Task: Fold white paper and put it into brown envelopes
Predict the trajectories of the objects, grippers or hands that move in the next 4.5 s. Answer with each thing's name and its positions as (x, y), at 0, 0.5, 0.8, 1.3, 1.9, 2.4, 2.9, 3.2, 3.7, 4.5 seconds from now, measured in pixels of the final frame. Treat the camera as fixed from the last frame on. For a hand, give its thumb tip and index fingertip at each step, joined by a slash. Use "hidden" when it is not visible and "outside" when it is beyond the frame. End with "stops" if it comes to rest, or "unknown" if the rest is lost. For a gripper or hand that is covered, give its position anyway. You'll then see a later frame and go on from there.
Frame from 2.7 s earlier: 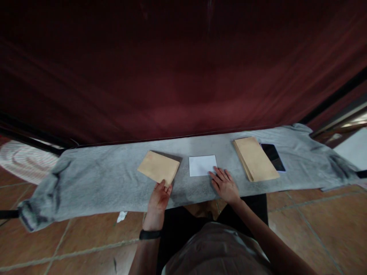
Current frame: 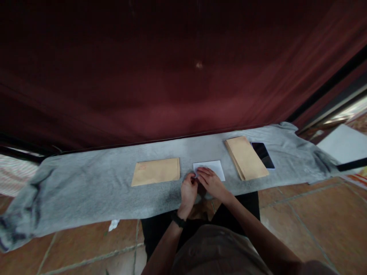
folded white paper: (209, 169) (210, 167) (208, 167) (209, 167) (207, 170) (209, 172) (206, 176) (204, 175) stops
left hand: (195, 181)/(197, 177) (196, 181)/(199, 180) (195, 181)/(198, 180) (207, 179)/(204, 167) (195, 185)/(200, 178) (198, 175)/(199, 175) (194, 175)/(195, 177) (193, 174)/(192, 173) (205, 178)/(200, 168) (207, 198)/(199, 181)
right hand: (199, 178)/(194, 174) (197, 175)/(193, 168) (203, 183)/(197, 174) (206, 186)/(202, 176) (214, 184)/(210, 175) (218, 174)/(215, 173) (215, 168)/(212, 165) (212, 170)/(210, 163) (206, 180)/(201, 170) (203, 180)/(201, 170)

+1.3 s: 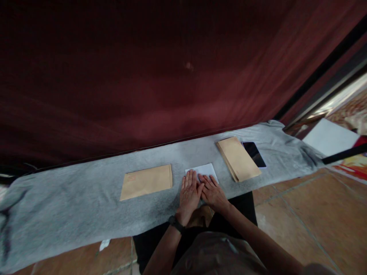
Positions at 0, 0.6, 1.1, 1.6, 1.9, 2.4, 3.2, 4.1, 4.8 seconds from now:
folded white paper: (202, 172) (201, 176) (202, 179) (199, 183) (198, 181) stops
left hand: (201, 185)/(197, 172) (189, 193)/(194, 184) (190, 183)/(191, 182) (188, 181)/(188, 184) (187, 180)/(185, 180) (199, 184)/(193, 174) (202, 205)/(193, 187) (200, 194)/(195, 182) (196, 186)/(198, 172)
right hand: (200, 192)/(195, 182) (208, 189)/(204, 180) (212, 179)/(208, 178) (208, 173)/(205, 170) (205, 174)/(203, 167) (200, 186)/(195, 175) (197, 186)/(195, 176) unknown

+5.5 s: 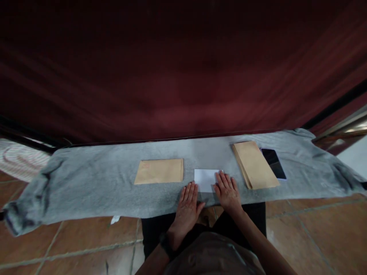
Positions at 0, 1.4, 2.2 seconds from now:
brown envelope: (159, 171) (158, 173) (166, 181)
left hand: (202, 202)/(199, 187) (178, 184)/(165, 172) (185, 194)/(183, 169)
right hand: (216, 186)/(216, 174) (182, 169)/(181, 168) (185, 182)/(184, 175)

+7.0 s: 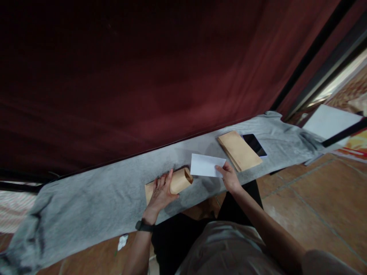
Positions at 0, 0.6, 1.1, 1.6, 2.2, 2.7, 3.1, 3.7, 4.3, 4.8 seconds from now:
folded white paper: (208, 166) (203, 174) (199, 170) (200, 171) (203, 171) hidden hidden hidden hidden hidden
brown envelope: (169, 186) (168, 186) (179, 182) (180, 181) (182, 180) (186, 169) (187, 169) (183, 166) stops
left hand: (176, 194)/(172, 170) (177, 194)/(172, 170) (185, 192)/(182, 168) unknown
right hand: (217, 167)/(216, 165) (211, 173)/(210, 173) (199, 174)/(197, 178) (200, 177)/(198, 177) (202, 177)/(199, 173) (202, 175)/(200, 171) (202, 176)/(200, 173) (206, 175)/(202, 171) (198, 188)/(192, 183) (198, 187)/(191, 182)

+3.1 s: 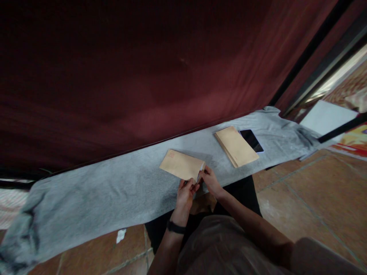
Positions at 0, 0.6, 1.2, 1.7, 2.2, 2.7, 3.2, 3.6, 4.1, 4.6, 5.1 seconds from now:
left hand: (194, 179)/(190, 177) (183, 179)/(178, 171) (183, 161)/(180, 152) (186, 154)/(184, 146) (191, 176)/(192, 165) (194, 193)/(191, 178) stops
right hand: (198, 172)/(196, 169) (202, 171)/(199, 167) (195, 184)/(188, 179) (194, 183)/(187, 178) (196, 183)/(189, 180) (190, 177)/(183, 171) (181, 157)/(178, 149) (189, 177)/(181, 169) (178, 165)/(171, 159) (170, 163)/(163, 159) (180, 169)/(173, 162)

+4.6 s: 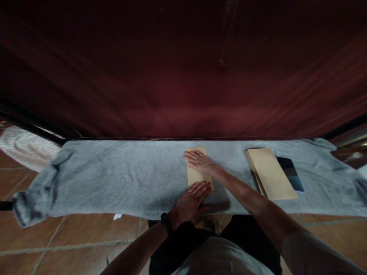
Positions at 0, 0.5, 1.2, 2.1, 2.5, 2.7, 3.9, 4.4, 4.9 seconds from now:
left hand: (209, 210)/(212, 190) (209, 210)/(212, 191) (209, 208)/(211, 191) (208, 167)/(207, 157) (201, 196)/(204, 183) (197, 198)/(201, 189) (197, 197)/(201, 193) (197, 194)/(200, 191) (197, 192)/(199, 189)
right hand: (189, 165)/(184, 158) (199, 175)/(193, 165) (210, 193)/(206, 181) (212, 199)/(207, 191) (212, 199)/(207, 191) (213, 198)/(207, 191) (211, 186)/(206, 177) (212, 191)/(207, 187) (212, 189)/(207, 186)

